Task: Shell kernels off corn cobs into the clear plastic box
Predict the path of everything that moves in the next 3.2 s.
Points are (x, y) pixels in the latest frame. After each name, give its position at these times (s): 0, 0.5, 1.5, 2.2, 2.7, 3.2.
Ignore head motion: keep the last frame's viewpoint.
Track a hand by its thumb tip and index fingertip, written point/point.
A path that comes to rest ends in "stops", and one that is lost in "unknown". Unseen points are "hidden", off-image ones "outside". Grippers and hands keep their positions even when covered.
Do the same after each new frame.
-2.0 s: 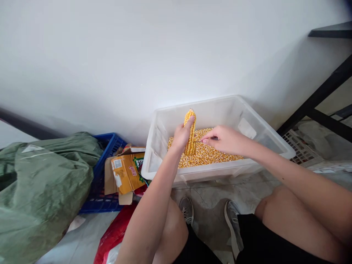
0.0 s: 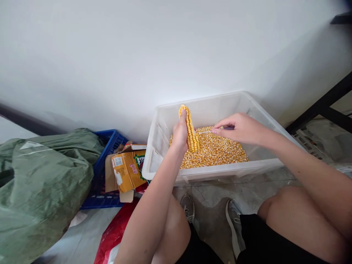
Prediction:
small red and black screwdriver: (218, 128) (216, 136) (216, 136) (212, 140) (210, 142) (212, 144)
left hand: (183, 108)/(191, 121) (186, 108)/(192, 120) (183, 108)/(190, 119) (190, 107)/(193, 118) (185, 110)/(190, 119) (195, 113)/(197, 124)
right hand: (213, 131)/(212, 134) (213, 141)/(213, 143) (212, 138)/(219, 145) (209, 140)/(224, 152) (206, 142)/(218, 152) (207, 146)/(224, 151)

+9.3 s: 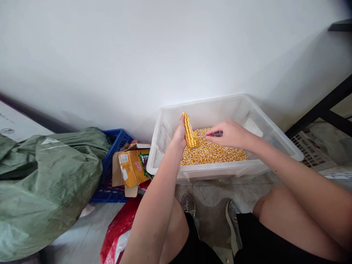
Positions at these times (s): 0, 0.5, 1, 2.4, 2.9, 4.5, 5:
yellow corn cob: (189, 131) (192, 132) (195, 133) (193, 133) (183, 128) (179, 123) (178, 128)
small red and black screwdriver: (210, 135) (210, 137) (209, 141) (199, 139) (218, 121) (197, 140) (193, 142)
right hand: (208, 138)/(206, 139) (211, 138)/(208, 141) (211, 143)/(213, 149) (199, 143)/(205, 147) (212, 123)/(217, 128) (199, 142)/(202, 151) (194, 143)/(195, 150)

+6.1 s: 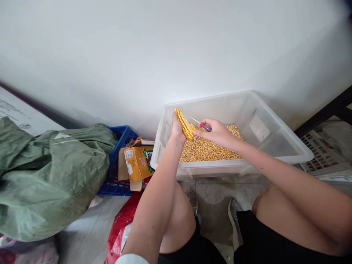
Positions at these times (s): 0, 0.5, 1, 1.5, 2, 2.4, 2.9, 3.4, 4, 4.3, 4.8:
yellow corn cob: (182, 125) (183, 122) (183, 119) (187, 117) (181, 125) (183, 123) (191, 121) (186, 123) (186, 126) stops
small red and black screwdriver: (202, 125) (210, 122) (208, 132) (207, 135) (203, 134) (207, 133) (210, 136) (204, 136) (204, 129) stops
right hand: (194, 133)/(199, 130) (204, 125)/(202, 127) (206, 134)/(211, 142) (208, 138)/(216, 144) (202, 136)/(209, 145) (205, 135)/(215, 142) (211, 140)/(221, 141) (204, 138)/(213, 145) (201, 138)/(203, 136) (199, 138)/(200, 139) (200, 140)/(200, 136)

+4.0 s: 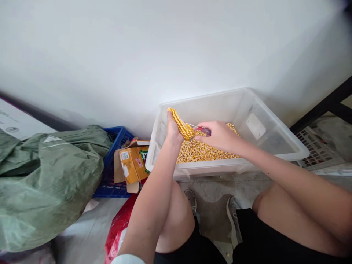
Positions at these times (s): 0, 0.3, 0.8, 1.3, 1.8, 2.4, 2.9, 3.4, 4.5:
yellow corn cob: (182, 125) (186, 125) (184, 124) (183, 124) (182, 120) (186, 121) (190, 123) (194, 124) hidden
small red and black screwdriver: (200, 128) (198, 133) (198, 130) (195, 134) (212, 113) (212, 120) (210, 128) (209, 131) (210, 131)
left hand: (167, 109)/(181, 113) (177, 109)/(188, 115) unknown
right hand: (197, 138)/(199, 136) (195, 138)/(196, 138) (196, 140)/(196, 135) (193, 138)/(199, 139) (208, 117)/(209, 121) (211, 122)/(210, 127) (211, 133)/(206, 134) (211, 134)/(215, 143) (207, 134)/(216, 140)

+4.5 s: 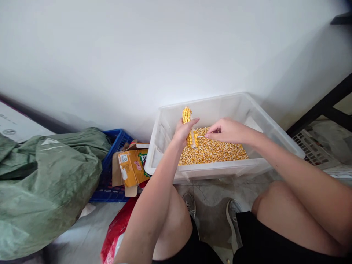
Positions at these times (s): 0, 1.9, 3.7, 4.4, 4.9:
yellow corn cob: hidden (186, 126) (220, 112) (221, 114) (222, 115)
small red and black screwdriver: (210, 134) (212, 119) hidden hidden (238, 104)
right hand: (206, 136)/(215, 143) (205, 121)/(211, 131) unknown

